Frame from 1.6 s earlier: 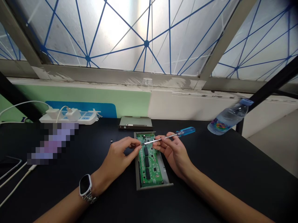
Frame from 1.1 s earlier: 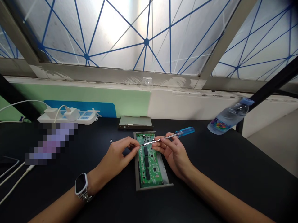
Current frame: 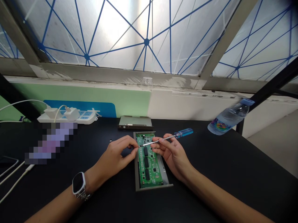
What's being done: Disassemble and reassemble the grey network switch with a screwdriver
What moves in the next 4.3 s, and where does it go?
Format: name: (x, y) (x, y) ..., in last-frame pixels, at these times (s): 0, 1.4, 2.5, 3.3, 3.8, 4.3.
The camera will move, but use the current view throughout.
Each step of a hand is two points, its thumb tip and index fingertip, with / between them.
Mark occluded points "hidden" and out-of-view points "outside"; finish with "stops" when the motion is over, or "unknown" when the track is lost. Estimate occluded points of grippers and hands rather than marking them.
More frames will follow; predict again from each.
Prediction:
blue-handled screwdriver: (169, 138) (172, 136) (187, 126) (189, 126) (168, 106) (152, 109)
open grey network switch with green circuit board: (150, 162) (150, 162) (141, 168) (138, 173) (148, 166) (150, 163)
small metal screw: (140, 146) (111, 143) stops
left hand: (134, 148)/(137, 150) (118, 144)/(123, 137) (146, 174)/(154, 165) (154, 142)/(155, 143) (140, 134)/(142, 135) (139, 133)/(141, 133)
right hand: (159, 137)/(166, 137) (161, 136)/(164, 138) (174, 126)/(178, 128) (176, 126)/(178, 128) (153, 118)/(155, 120) (143, 118)/(145, 121)

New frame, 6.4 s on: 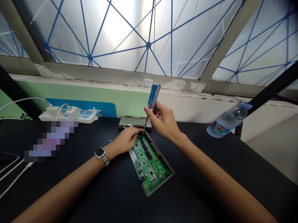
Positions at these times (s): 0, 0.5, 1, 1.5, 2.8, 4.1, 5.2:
left hand: (137, 134)/(145, 131) (137, 134)/(145, 131) (137, 134)/(145, 130) (137, 134)/(146, 131) (145, 128)/(144, 129) (144, 130)/(141, 133) (137, 132)/(143, 132)
right hand: (145, 108)/(151, 114) (146, 109)/(150, 113) (148, 109)/(147, 113) (146, 108)/(155, 112) (143, 120)/(143, 121) (138, 119)/(138, 114) (142, 116)/(146, 118)

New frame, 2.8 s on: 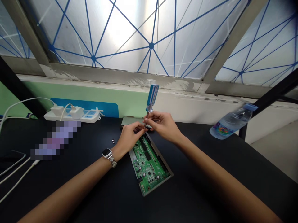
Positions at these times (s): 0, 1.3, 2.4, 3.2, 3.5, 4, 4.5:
blue-handled screwdriver: (149, 111) (148, 112) (149, 110) (149, 111) (150, 109) (154, 111) (155, 110)
left hand: (148, 129)/(147, 130) (146, 131)/(143, 133) (140, 133)/(145, 132) stops
right hand: (145, 121)/(145, 122) (141, 120)/(141, 115) (144, 117)/(149, 119) (144, 120)/(141, 119) (144, 119)/(146, 121) (145, 118)/(147, 120) (143, 121)/(147, 123)

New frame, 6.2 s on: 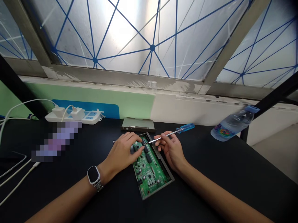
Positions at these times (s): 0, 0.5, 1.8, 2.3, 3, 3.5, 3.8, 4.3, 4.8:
left hand: (141, 146)/(142, 145) (141, 146)/(142, 147) (140, 142)/(141, 143) (138, 142)/(140, 142) (117, 137)/(118, 137) (113, 141)/(114, 142) (117, 143)/(119, 140) (116, 142)/(118, 146) (119, 141)/(120, 143)
right hand: (161, 133)/(166, 135) (160, 133)/(163, 135) (161, 133)/(164, 142) (160, 133)/(163, 142) stops

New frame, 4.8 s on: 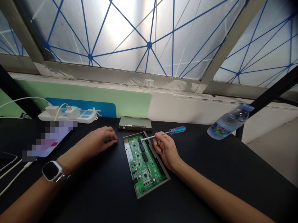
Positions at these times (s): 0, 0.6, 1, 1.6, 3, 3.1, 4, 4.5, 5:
blue-handled screwdriver: (164, 133) (166, 131) (157, 110) (138, 110) (141, 110) (141, 110) (144, 111) (143, 112) (142, 113)
open grey network switch with green circuit board: (145, 164) (145, 164) (144, 164) (143, 166) (151, 168) (151, 168) (151, 166) (152, 166) (154, 163)
left hand: (115, 140)/(117, 142) (130, 141)/(134, 135) (134, 151)/(134, 132) (129, 142)/(134, 141) (131, 153)/(129, 151) (131, 153)/(129, 151) (131, 153)/(129, 151) (132, 153)/(130, 151) (132, 146)/(129, 149)
right hand: (155, 133)/(158, 139) (154, 133)/(156, 139) (139, 120)/(144, 121) (132, 125)/(136, 128) (134, 125)/(136, 126) (133, 125)/(136, 127) (140, 111)/(147, 112) (138, 111)/(146, 113) (137, 112)/(144, 114)

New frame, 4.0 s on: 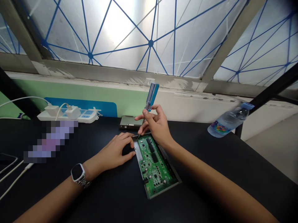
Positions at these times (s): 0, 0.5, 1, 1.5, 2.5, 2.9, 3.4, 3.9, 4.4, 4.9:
left hand: (134, 152)/(132, 150) (135, 153)/(132, 151) (134, 145)/(132, 149) (134, 145)/(132, 148) (134, 142)/(135, 144) (135, 143)/(135, 144) (135, 143)/(136, 143) (135, 143)/(136, 143) (134, 142)/(135, 140) (134, 143)/(136, 140)
right hand: (143, 110)/(150, 111) (142, 110)/(149, 112) (141, 111)/(147, 113) (141, 111)/(150, 111) (141, 109)/(146, 108) (143, 108)/(140, 107) (143, 109)/(140, 107) (142, 110)/(142, 107) (140, 112)/(137, 116) (138, 114)/(141, 118)

